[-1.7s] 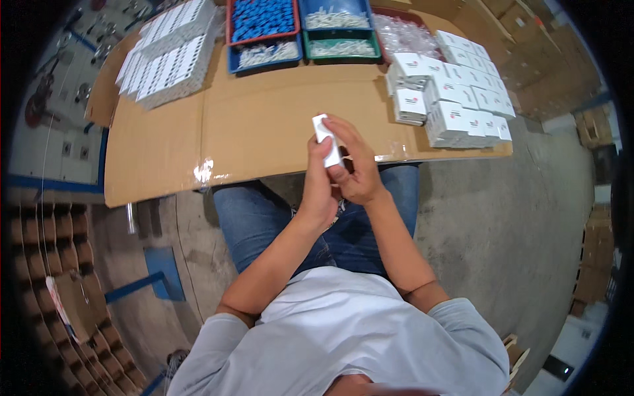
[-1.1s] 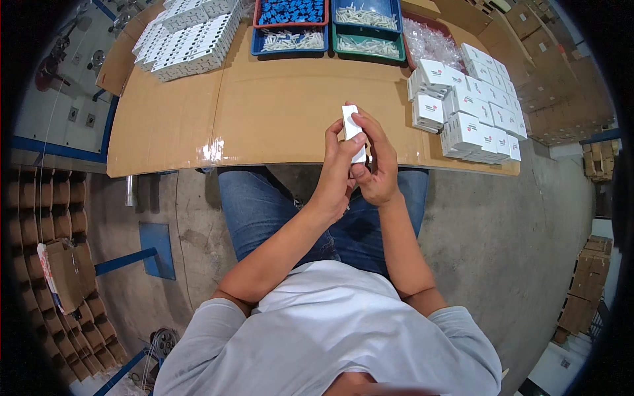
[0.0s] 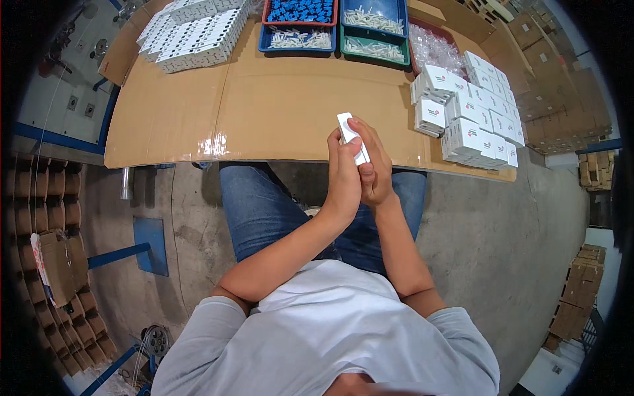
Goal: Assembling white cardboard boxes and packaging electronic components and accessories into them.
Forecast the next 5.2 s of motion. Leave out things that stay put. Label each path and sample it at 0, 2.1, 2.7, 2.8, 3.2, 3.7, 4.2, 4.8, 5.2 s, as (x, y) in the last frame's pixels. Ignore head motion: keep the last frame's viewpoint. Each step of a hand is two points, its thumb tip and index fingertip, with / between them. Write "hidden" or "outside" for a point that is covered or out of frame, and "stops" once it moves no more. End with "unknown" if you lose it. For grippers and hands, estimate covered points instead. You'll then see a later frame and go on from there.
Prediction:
white square plastic socket base: (352, 139) (353, 133) (348, 134) (345, 134) (331, 145) (333, 147) stops
white square cover with logo: (358, 137) (358, 132) (356, 134) (354, 132) (343, 141) (346, 146) stops
left hand: (348, 138)/(352, 125) (350, 134)/(364, 133) (341, 129)/(360, 134) (337, 124)/(360, 130) (321, 119)/(343, 128) (318, 119)/(351, 133) (322, 123)/(348, 133) (328, 126)/(339, 124) (356, 176)/(326, 113)
right hand: (367, 165)/(353, 120) (357, 156)/(353, 120) (360, 149)/(350, 117) (359, 146)/(349, 114) (338, 170)/(341, 117) (333, 178)/(340, 120) (349, 165)/(340, 125) (364, 156)/(345, 116) (344, 140)/(330, 126)

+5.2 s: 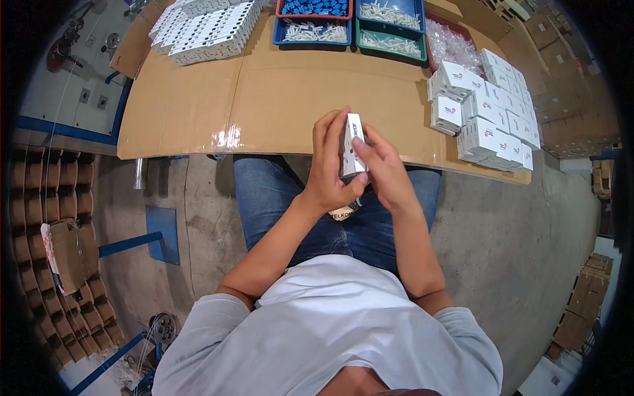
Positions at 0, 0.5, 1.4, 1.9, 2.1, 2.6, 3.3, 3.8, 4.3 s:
white square plastic socket base: (351, 147) (337, 145) (332, 153) (315, 138) (325, 139) (344, 151) (340, 150) (329, 130) (342, 141)
white square cover with logo: (360, 145) (344, 141) (340, 148) (322, 131) (332, 132) (349, 143) (347, 141) (338, 129) (351, 137)
left hand: (370, 174)/(341, 109) (359, 195)/(330, 111) (344, 174)/(324, 121) (287, 111)/(316, 101) (290, 108)/(330, 112) (320, 123)/(355, 128) (329, 132)/(351, 133) (337, 144)/(321, 103) (362, 166)/(336, 111)
right hand: (359, 137)/(345, 122) (337, 144)/(331, 125) (348, 145)/(328, 158) (342, 154)/(340, 125) (340, 165)/(345, 124) (342, 167)/(346, 129) (339, 155)/(348, 133) (363, 130)/(345, 121) (342, 139)/(341, 120)

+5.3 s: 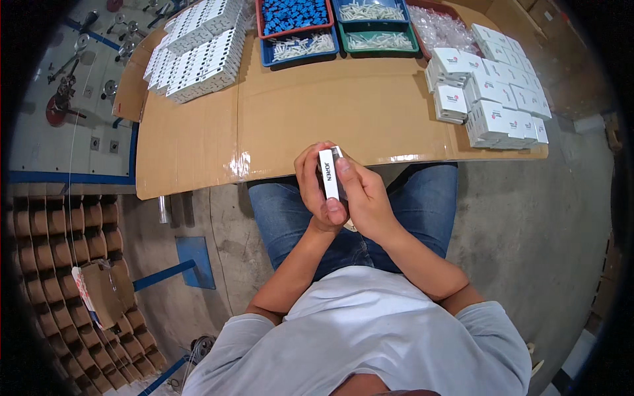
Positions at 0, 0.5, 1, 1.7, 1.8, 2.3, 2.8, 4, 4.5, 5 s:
white square plastic socket base: (328, 175) (309, 157) (315, 130) (315, 118) (319, 111) (320, 107) stops
white square cover with logo: (339, 168) (365, 138) (373, 117) (370, 105) (372, 104) (373, 106) (375, 100) stops
small clear plastic bag: hidden hidden hidden hidden hidden hidden hidden (444, 13) (402, 89) (382, 84)
left hand: (340, 204)/(318, 146) (272, 161)/(292, 127) (333, 138)/(297, 115) (326, 132)/(297, 102) (329, 126)/(301, 96) (330, 126)/(298, 97) (322, 126)/(296, 101) (316, 119)/(293, 101) (391, 80)/(392, 84) (372, 85)/(368, 84)
right hand: (342, 163)/(325, 168) (385, 129)/(366, 137) (382, 108)/(387, 105) (369, 121)/(375, 106) (369, 121)/(376, 106) (370, 122)/(379, 108) (417, 71)/(416, 62) (448, 11)/(443, 8) (416, 84)/(413, 87) (394, 88)/(395, 88)

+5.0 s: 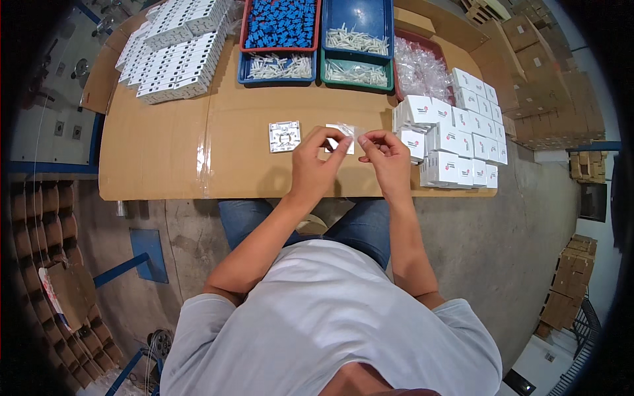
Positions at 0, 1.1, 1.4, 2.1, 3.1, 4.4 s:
small clear plastic bag: (352, 136) (346, 137) (348, 140) (343, 152) (335, 157) (322, 174)
left hand: (342, 138)/(338, 134) (346, 155)/(343, 150) (348, 156)/(345, 152) (330, 139)/(334, 137) (338, 167)/(338, 144) (325, 175)/(320, 164)
right hand: (361, 140)/(362, 139) (358, 141)/(357, 137) (358, 143)/(355, 134) (348, 156)/(347, 145) (343, 170)/(341, 162) (363, 115)/(362, 112)

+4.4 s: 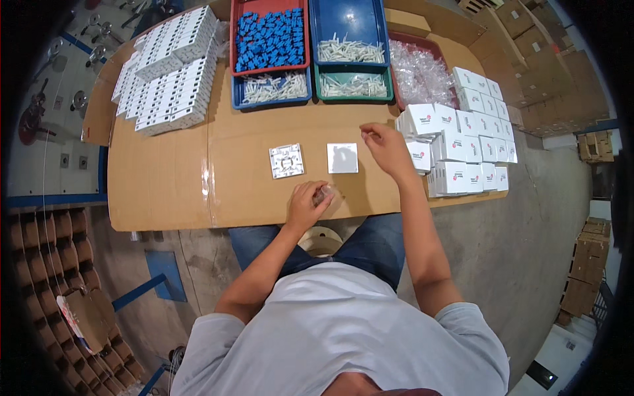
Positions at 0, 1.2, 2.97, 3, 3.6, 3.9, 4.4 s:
small clear plastic bag: (328, 195) (330, 202) (319, 181) (317, 180) (317, 198) (299, 190) (298, 182)
tiny thin accessory piece: hidden hidden (357, 89) (356, 100) (325, 194) hidden hidden
left hand: (331, 197)/(325, 185) (333, 204)/(326, 191) (326, 184)/(316, 170) (327, 183)/(316, 168) (330, 202)/(321, 184) (284, 183)/(306, 171) (280, 174)/(306, 165)
right hand: (364, 133)/(363, 128) (357, 63)/(348, 61) (360, 88)/(359, 84) (357, 100)/(356, 96) (331, 197)/(329, 191) (333, 181)/(329, 179) (309, 196)/(309, 194)

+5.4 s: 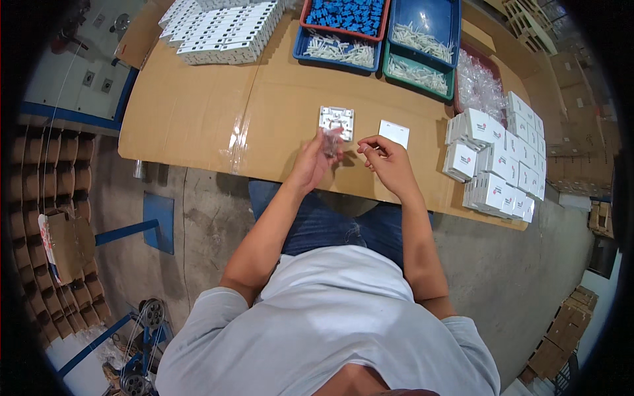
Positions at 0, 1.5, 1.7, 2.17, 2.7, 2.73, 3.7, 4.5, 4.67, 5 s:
small clear plastic bag: (332, 144) (347, 162) (346, 162) (346, 159) (346, 146) (348, 145) (363, 152) (364, 162) (363, 161) (358, 136)
white plastic wall plug: hidden (305, 58) (304, 57) (333, 46) (377, 86) (376, 92) (368, 142) (362, 142) stops
left hand: (317, 129)/(341, 131) (340, 151)/(362, 157) (339, 150)/(362, 156) (336, 145)/(358, 149) (331, 132)/(355, 133) (333, 130)/(357, 131) (349, 136)/(376, 138) (354, 140)/(375, 150) (353, 139)/(375, 149) (346, 136)/(374, 136)
right hand: (363, 146)/(360, 145) (312, 60)/(304, 57) (311, 60)/(304, 57) (335, 44)/(336, 42) (384, 86)/(380, 83) (385, 89)/(382, 87) (383, 142)/(376, 134) (380, 164)/(374, 158) (378, 162)/(374, 156) (376, 135)/(374, 130)

